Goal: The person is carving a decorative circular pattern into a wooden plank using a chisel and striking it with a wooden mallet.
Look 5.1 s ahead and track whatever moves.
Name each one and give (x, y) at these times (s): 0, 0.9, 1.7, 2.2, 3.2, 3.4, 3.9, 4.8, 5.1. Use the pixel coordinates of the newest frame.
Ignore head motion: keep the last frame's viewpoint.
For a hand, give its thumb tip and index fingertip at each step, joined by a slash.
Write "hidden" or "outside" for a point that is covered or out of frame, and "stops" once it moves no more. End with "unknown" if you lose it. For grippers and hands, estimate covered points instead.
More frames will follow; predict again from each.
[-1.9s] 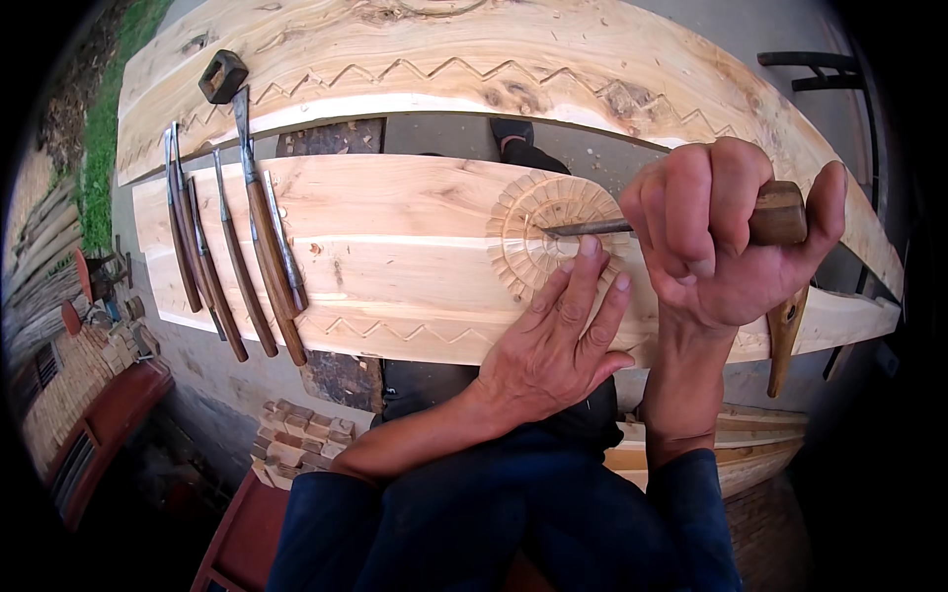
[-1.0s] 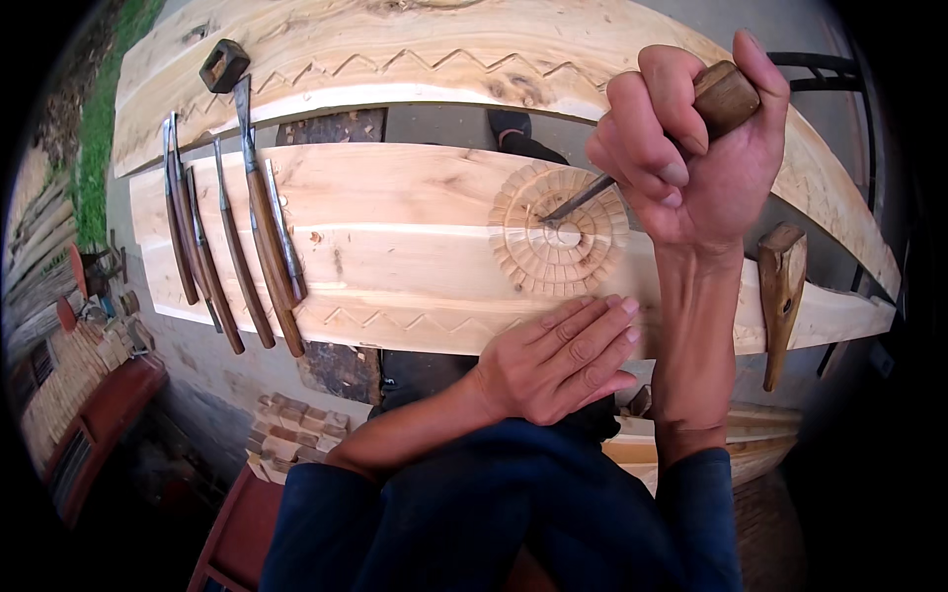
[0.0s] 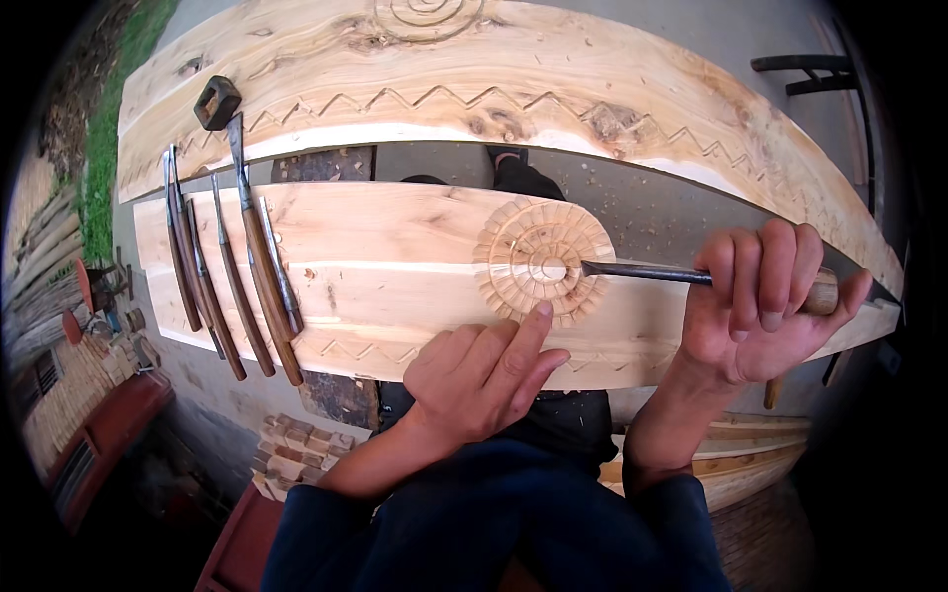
wooden-handled carving chisel: (684, 275) (517, 370) (519, 360) (508, 351) (490, 337) (497, 336) (495, 325) (489, 300) (488, 300)
left hand: (560, 362)/(555, 323) (542, 315)/(537, 279) (532, 308)/(532, 278) (533, 308)/(523, 281) (524, 303)/(513, 267) (530, 306)/(522, 270) (527, 296)/(528, 257) (509, 295)/(522, 256) (512, 296)/(522, 260)
right hand: (870, 270)/(795, 314) (458, 560)/(505, 488) (456, 549)/(505, 476) (443, 532)/(488, 470) (371, 503)/(434, 446) (371, 502)/(433, 443) (368, 493)/(436, 437) (336, 463)/(380, 389) (335, 460)/(378, 391)

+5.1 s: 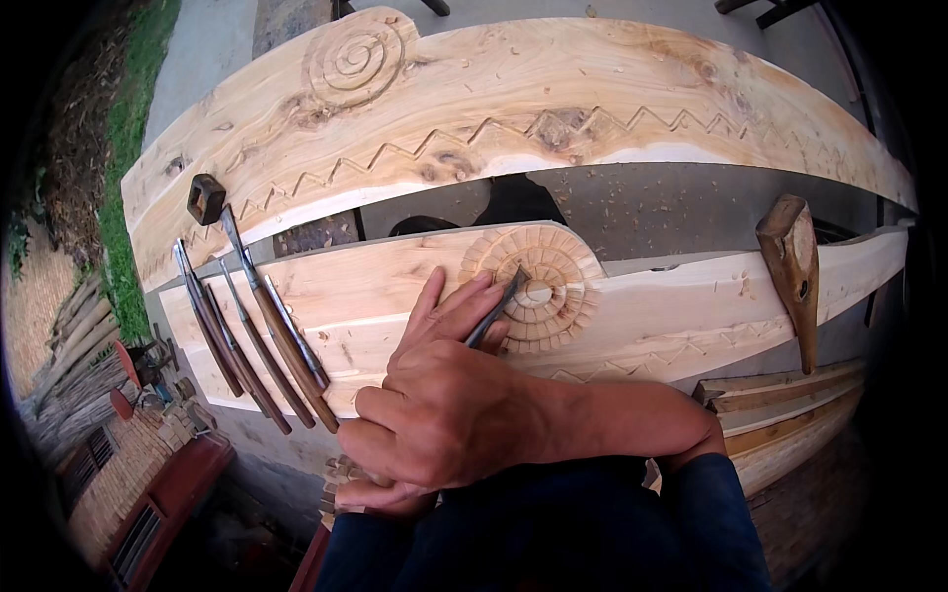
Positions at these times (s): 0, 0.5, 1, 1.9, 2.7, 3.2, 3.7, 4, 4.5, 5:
wooden-handled carving chisel: (476, 336) (474, 336) (468, 318) (471, 317) (464, 319) (472, 309) (472, 309) (478, 307) (484, 293) (497, 286)
left hand: (505, 324)/(505, 289) (502, 327)/(503, 290) (496, 318)/(490, 279) (501, 327)/(493, 283) (503, 304)/(501, 278) (489, 298)/(487, 279) (486, 298)/(483, 281) (489, 298)/(486, 282) (497, 297)/(489, 281) (515, 321)/(507, 301)
right hand: (360, 496)/(388, 434) (355, 490)/(403, 438) (334, 464)/(370, 405) (334, 446)/(369, 407) (304, 441)/(325, 372) (303, 415)/(342, 372) (298, 416)/(343, 379) (296, 412)/(337, 374) (286, 402)/(330, 358) (298, 396)/(338, 367)

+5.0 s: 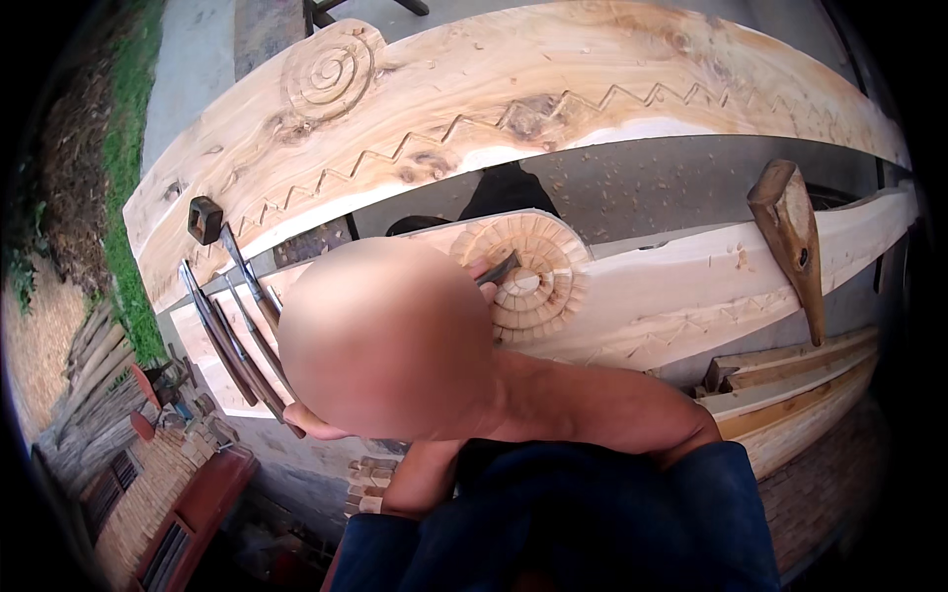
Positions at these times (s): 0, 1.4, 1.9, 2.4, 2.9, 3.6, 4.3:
wooden-handled carving chisel: (486, 278) (461, 291) (469, 282) (490, 258) (471, 278) (471, 272) (495, 286)
left hand: (508, 311)/(501, 292) (505, 268)/(501, 256) (506, 257)/(500, 247) (505, 257)/(499, 245) (506, 270)/(498, 254) (494, 255)/(487, 242) (515, 290)/(506, 260)
right hand: (301, 397)/(336, 366) (285, 367)/(333, 343) (277, 356)/(330, 333) (267, 300)/(323, 280) (267, 370)/(328, 330) (263, 333)/(318, 306) (333, 434)/(393, 419)

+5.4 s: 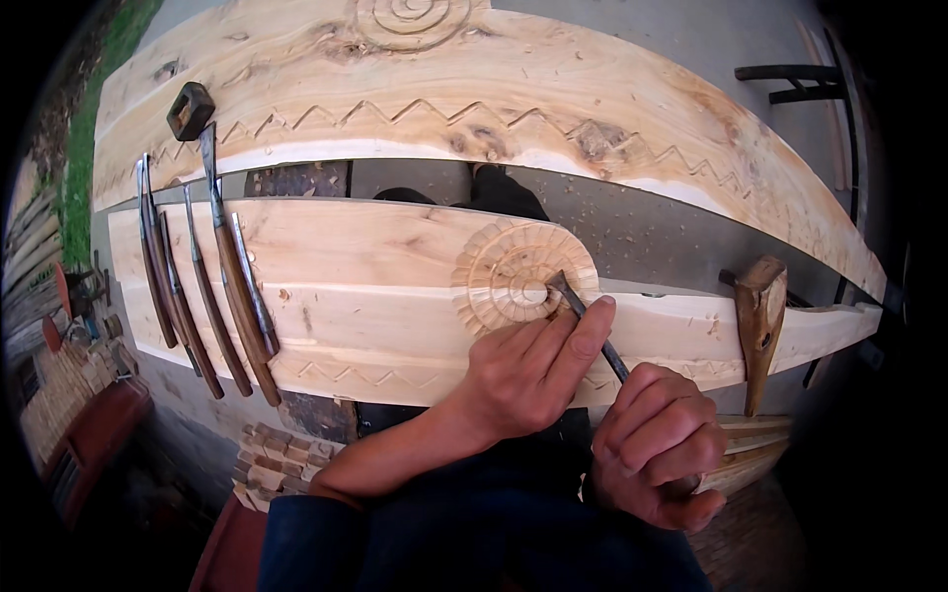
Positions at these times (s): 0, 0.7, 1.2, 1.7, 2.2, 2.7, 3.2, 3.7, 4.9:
wooden-handled carving chisel: (618, 366) (628, 359) (627, 355) (628, 351) (598, 374) (606, 401) (588, 392) stops
left hand: (578, 326)/(603, 294) (580, 326)/(607, 290) (576, 327)/(604, 287) (574, 326)/(603, 285) (561, 337)/(590, 306) (591, 368)/(607, 336) (588, 356)/(593, 327) stops
right hand: (723, 520)/(641, 475) (752, 484)/(669, 466) (750, 479)/(667, 462) (758, 451)/(674, 456) (713, 516)/(624, 495) (578, 579)/(591, 511) (576, 562)/(580, 490) (559, 550)/(577, 489) (594, 555)/(585, 488)

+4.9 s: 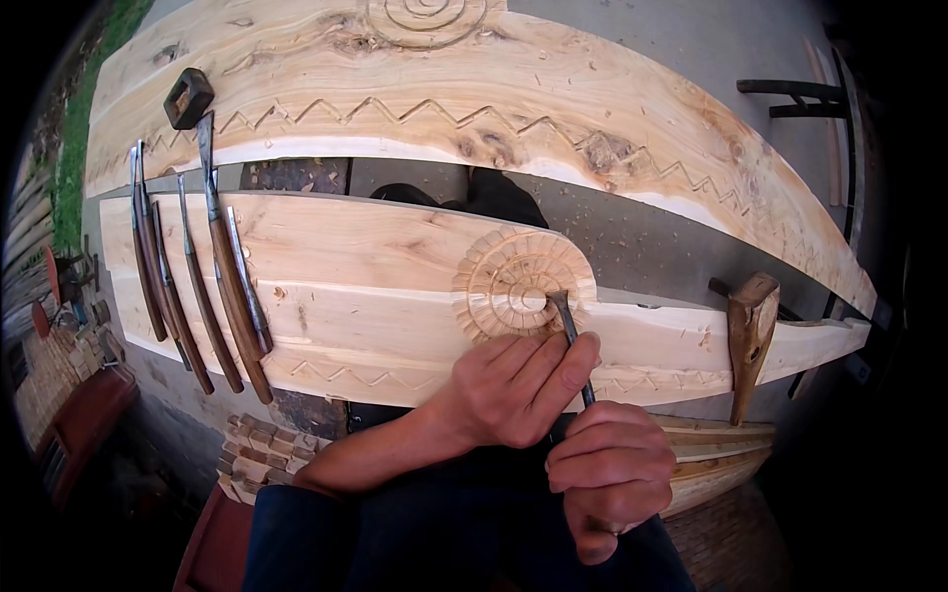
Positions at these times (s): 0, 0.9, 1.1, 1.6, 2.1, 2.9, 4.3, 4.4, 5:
wooden-handled carving chisel: (588, 395) (573, 417) (569, 425) (565, 413) (564, 407) (564, 408) (546, 419) (551, 421) (543, 414)
left hand: (584, 359)/(590, 330) (578, 373)/(586, 346) (576, 382)/(588, 361) (576, 374)/(583, 349) (572, 371)/(578, 344) (573, 372)/(579, 344) (562, 389)/(584, 359) (565, 389)/(585, 360) (558, 385)/(571, 351)
right hand: (587, 558)/(577, 492) (514, 566)/(549, 509) (479, 540)/(531, 513) (484, 547)/(544, 507) (481, 543)/(540, 501) (481, 543)/(540, 503) (445, 530)/(505, 507) (446, 532)/(505, 509) (438, 533)/(494, 501)

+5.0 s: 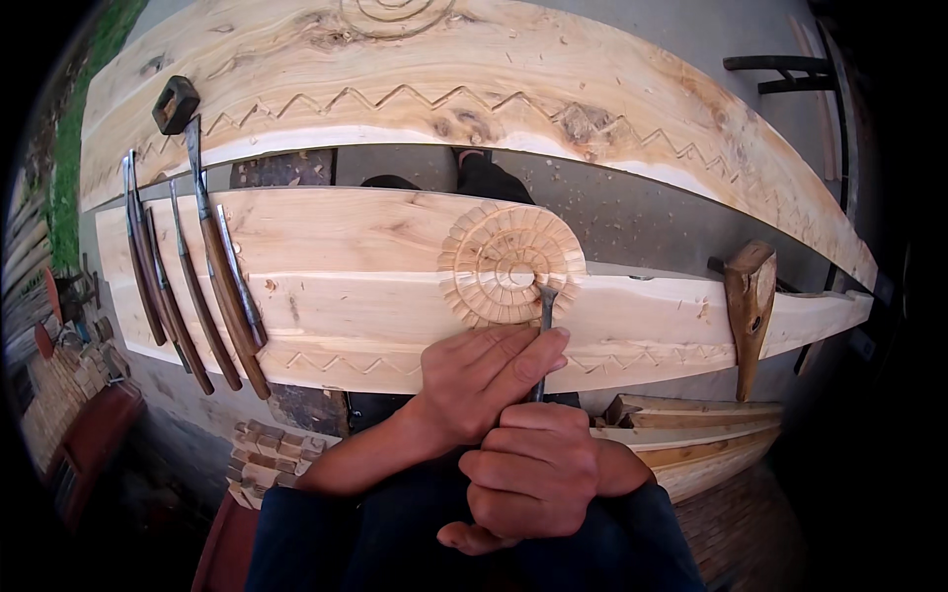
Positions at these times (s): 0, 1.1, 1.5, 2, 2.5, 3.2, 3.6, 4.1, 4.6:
wooden-handled carving chisel: (538, 392) (538, 389) (536, 386) (531, 379) (518, 414) (507, 387) (508, 384) (503, 372) (502, 377)
left hand: (554, 363)/(563, 327) (554, 360)/(559, 325) (553, 356)/(566, 324) (544, 368)/(559, 328) (547, 384)/(559, 348) (539, 371)/(548, 335) (538, 369)/(547, 334) (534, 364)/(534, 335) (527, 362)/(528, 338)
right hand: (436, 519)/(493, 484) (437, 521)/(492, 485) (432, 519)/(490, 483) (421, 512)/(483, 481) (409, 515)/(458, 498) (368, 526)/(462, 488) (364, 520)/(447, 480) (346, 502)/(422, 471) (348, 501)/(426, 474)

